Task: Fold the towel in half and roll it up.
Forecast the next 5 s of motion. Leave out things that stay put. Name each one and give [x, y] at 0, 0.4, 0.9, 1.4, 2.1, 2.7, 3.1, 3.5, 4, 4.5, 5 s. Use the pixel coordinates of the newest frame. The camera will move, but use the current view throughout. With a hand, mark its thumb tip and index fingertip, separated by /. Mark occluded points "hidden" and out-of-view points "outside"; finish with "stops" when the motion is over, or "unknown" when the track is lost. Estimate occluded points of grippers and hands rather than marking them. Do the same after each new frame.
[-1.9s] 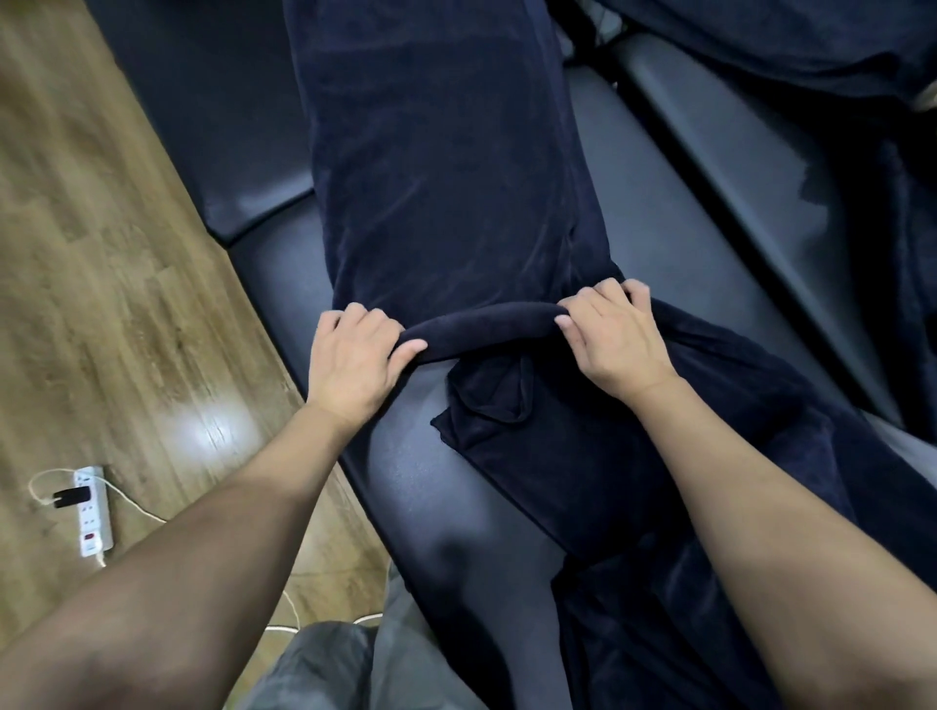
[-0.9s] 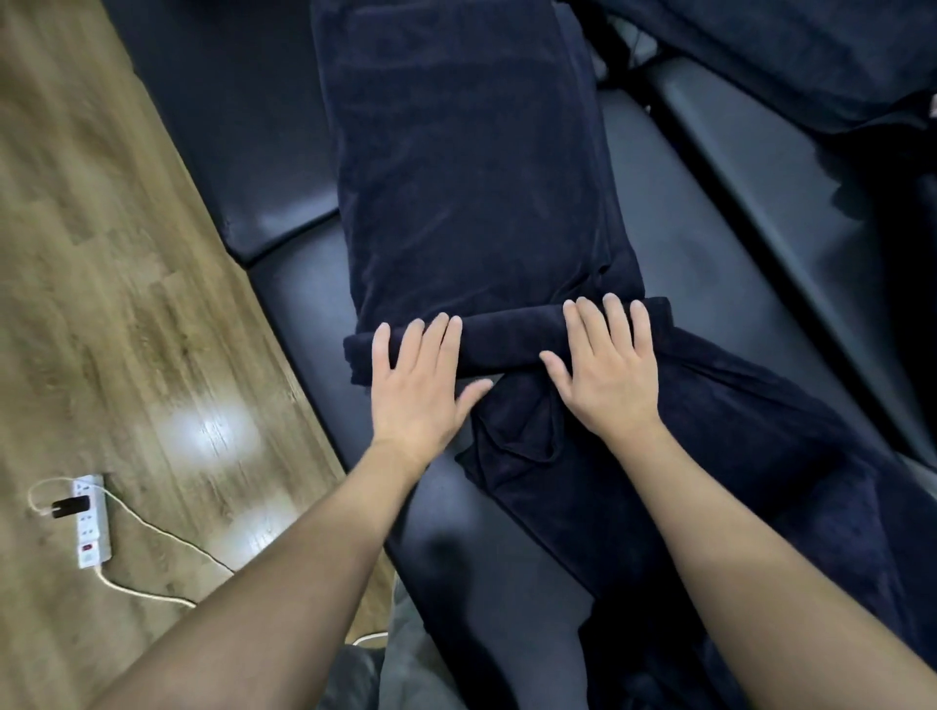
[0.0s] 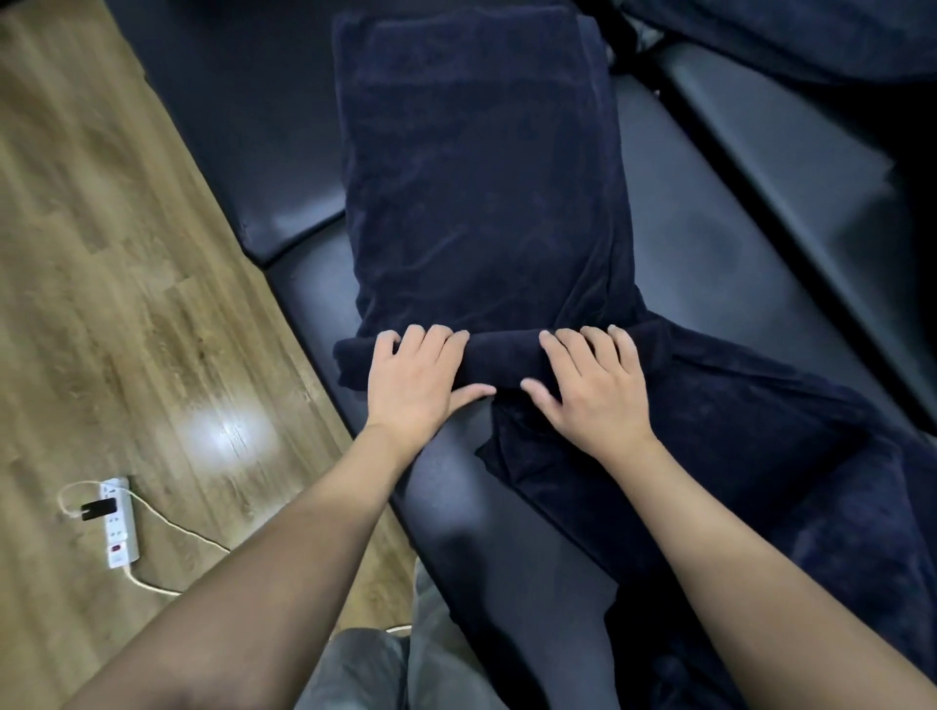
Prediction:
navy towel (first): [490, 220] [488, 238] [478, 252] [480, 256] [476, 253] [478, 241] [478, 238] [481, 230] [480, 212] [480, 203] [479, 189]
left hand: [489, 380]/[447, 339] [473, 389]/[419, 377] [436, 362]/[410, 369] [462, 407]/[425, 367] [455, 374]/[415, 357] [459, 307]/[425, 339] [460, 304]/[428, 319] [463, 354]/[428, 319] [469, 301]/[445, 294] [467, 261]/[447, 277] [470, 216]/[452, 253]
right hand: [538, 367]/[559, 332] [526, 387]/[568, 362] [510, 383]/[553, 395] [530, 389]/[553, 398] [522, 371]/[540, 360] [521, 326]/[547, 337] [503, 325]/[532, 330] [507, 307]/[531, 307] [505, 263]/[530, 296] [511, 243]/[527, 275] [502, 241]/[519, 247]

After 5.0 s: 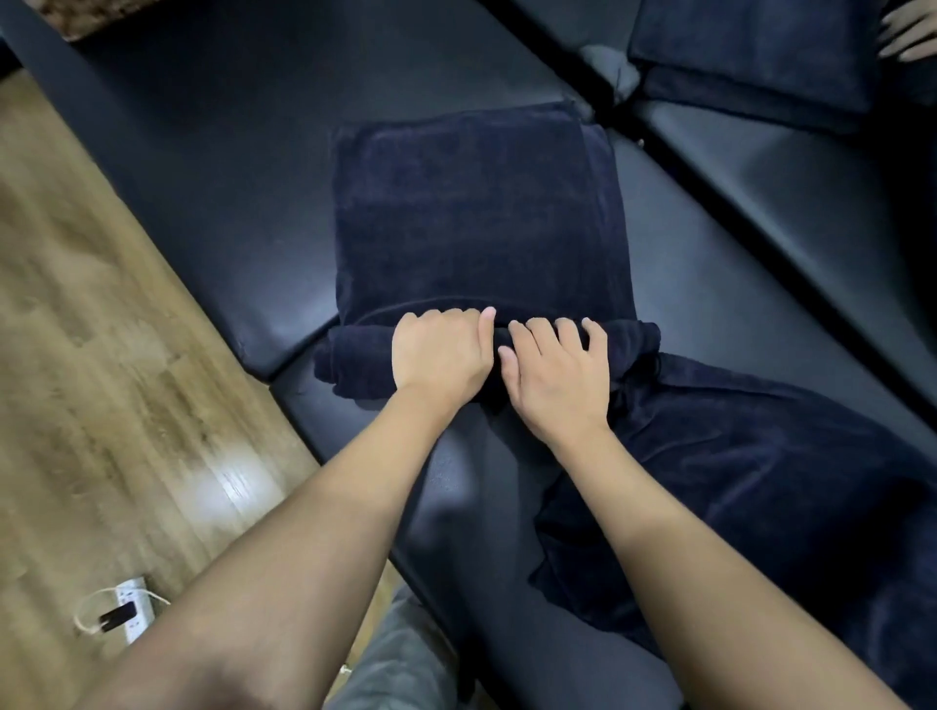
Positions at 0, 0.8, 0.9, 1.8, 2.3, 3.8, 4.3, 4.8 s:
navy towel (first): [483, 281] [482, 262] [483, 259] [479, 227] [482, 210] [476, 159] [472, 141] [472, 120]
left hand: [478, 313]/[463, 348] [479, 307]/[467, 309] [475, 285]/[461, 308] [473, 213]/[456, 259] [459, 194]/[450, 242] [462, 160]/[454, 162] [462, 136]/[451, 130] [456, 78]/[450, 114]
right hand: [515, 333]/[530, 331] [510, 279]/[525, 305] [512, 272]/[524, 298] [506, 238]/[520, 224] [507, 239]/[520, 206] [497, 133]/[513, 150] [495, 106]/[506, 123] [489, 86]/[494, 92]

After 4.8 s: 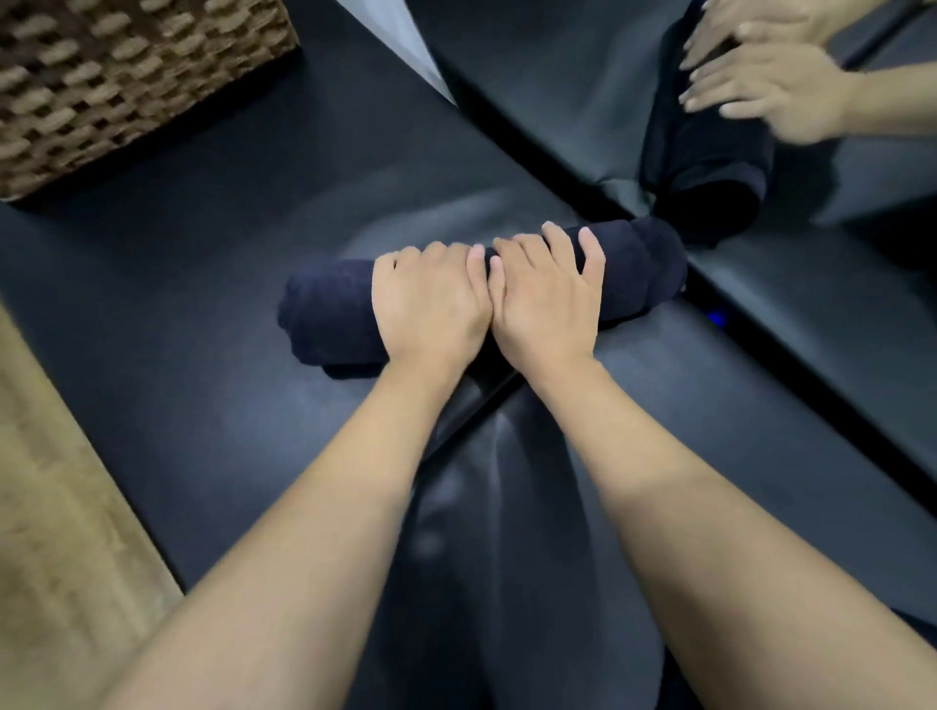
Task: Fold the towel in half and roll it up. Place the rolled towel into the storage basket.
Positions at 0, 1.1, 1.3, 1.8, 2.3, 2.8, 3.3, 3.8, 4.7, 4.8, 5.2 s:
navy towel (first): [486, 293] [480, 281] [476, 288] [483, 311] [497, 355] [488, 432] outside outside outside outside outside
left hand: [467, 256]/[459, 282] [466, 254]/[449, 260] [467, 339]/[425, 261] [492, 364]/[433, 334] [472, 331]/[453, 377] [462, 363]/[449, 378] outside/[347, 522] unknown
right hand: [507, 258]/[511, 253] [498, 249]/[497, 236] [499, 252]/[493, 231] [506, 292]/[573, 260] [516, 308]/[562, 299] [502, 381]/[551, 336] outside/[570, 457] unknown

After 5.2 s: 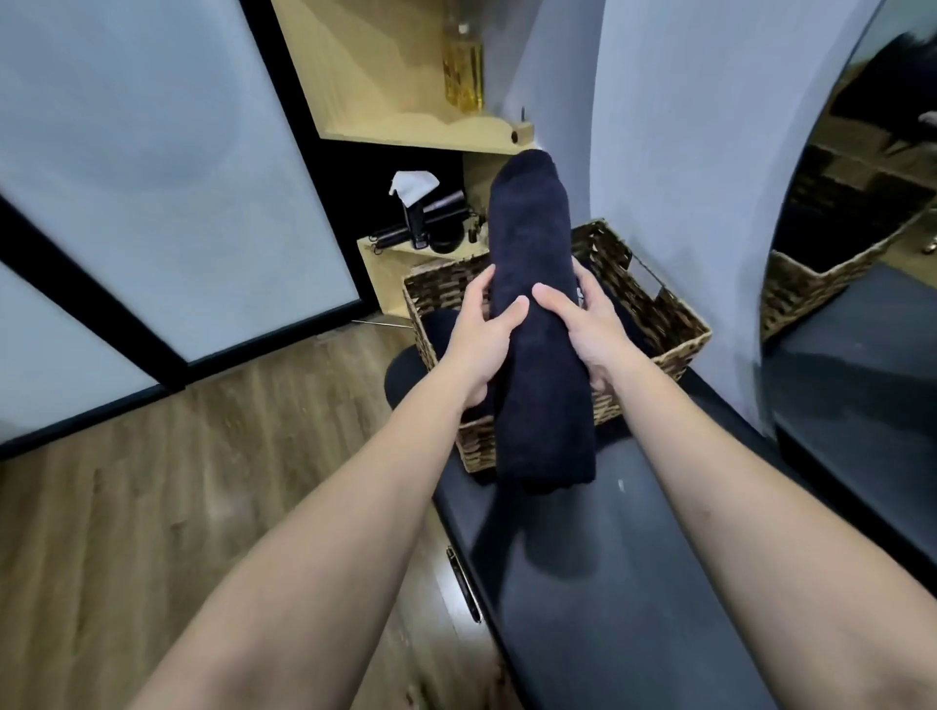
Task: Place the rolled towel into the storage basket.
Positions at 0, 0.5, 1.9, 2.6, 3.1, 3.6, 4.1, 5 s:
navy towel (first): [539, 325] [527, 248] [528, 385] [528, 390] [528, 392] [524, 394] [517, 395] [510, 393]
left hand: [526, 299]/[500, 268] [514, 253]/[485, 224] [509, 326]/[509, 307] [533, 350]/[524, 336] [557, 359]/[533, 366] [564, 360]/[538, 359] [550, 351]/[508, 356] [570, 381]/[545, 390]
right hand: [530, 289]/[550, 260] [512, 229]/[533, 208] [505, 352]/[522, 345] [514, 381]/[521, 375] [530, 396]/[546, 390] [531, 409]/[555, 402] [526, 400]/[556, 411] [539, 430]/[562, 421]

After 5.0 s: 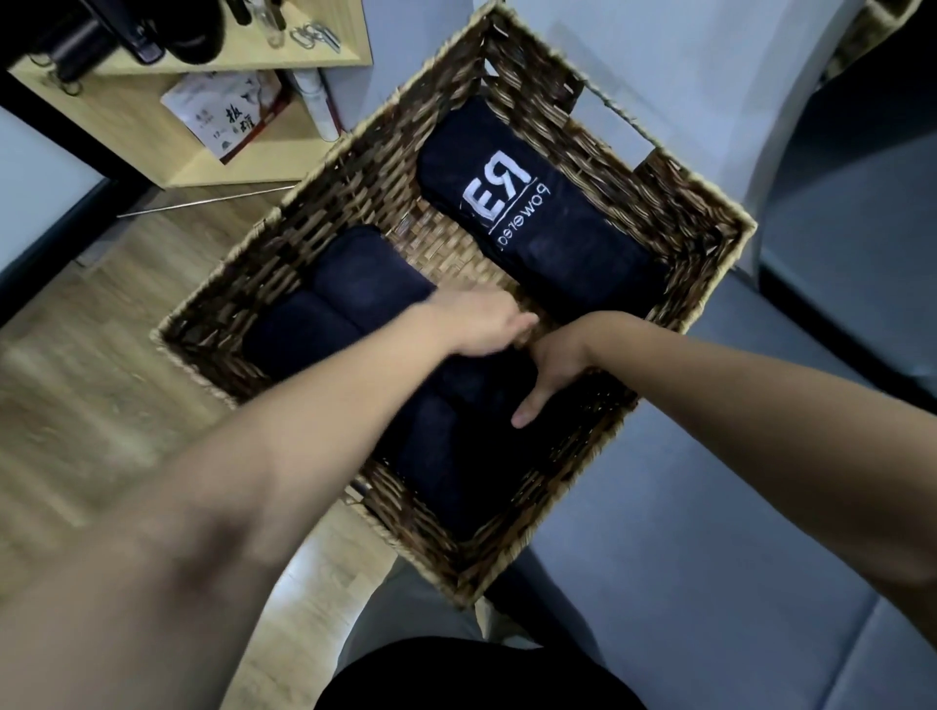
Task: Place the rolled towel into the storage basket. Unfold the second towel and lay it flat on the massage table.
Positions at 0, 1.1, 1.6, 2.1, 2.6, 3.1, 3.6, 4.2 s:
navy towel (first): [439, 337] [436, 340] [446, 357] [445, 365] [439, 358] [445, 365] stops
left hand: [535, 319]/[495, 331] [587, 396]/[524, 410] [478, 291]/[414, 288] [476, 295]/[433, 292] [534, 342]/[481, 358] [558, 273]/[531, 237] [742, 288]/[762, 194] outside
right hand: [522, 423]/[526, 359] [548, 311]/[563, 305] [543, 307]/[560, 303] [539, 305]/[554, 316] [521, 286]/[526, 281] [558, 247]/[559, 223] [781, 310]/[816, 254] outside

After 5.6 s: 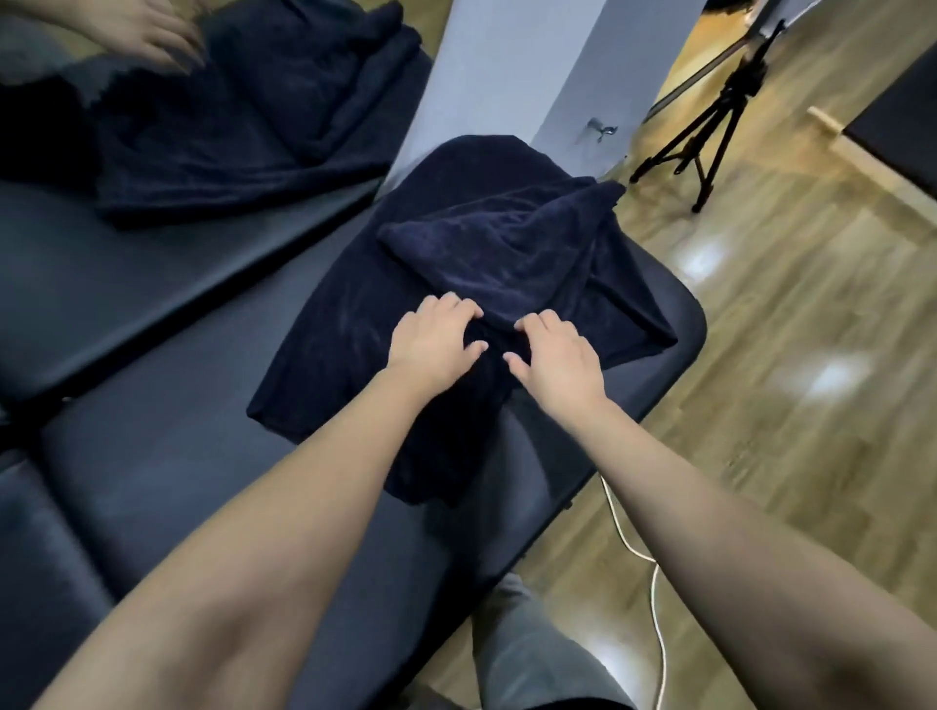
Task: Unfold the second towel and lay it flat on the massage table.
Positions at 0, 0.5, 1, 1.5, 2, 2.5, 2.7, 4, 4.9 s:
navy towel (second): [534, 263] [529, 255] [530, 242] [482, 262] [313, 334] outside outside hidden outside
left hand: [483, 339]/[477, 308] [499, 334]/[502, 295] [476, 257]/[475, 259] [253, 205]/[270, 224] outside unknown
right hand: [510, 355]/[524, 328] [515, 332]/[522, 314] [502, 272]/[509, 260] [451, 293]/[455, 268] [377, 318]/[379, 294] [82, 290]/[62, 283] outside unknown

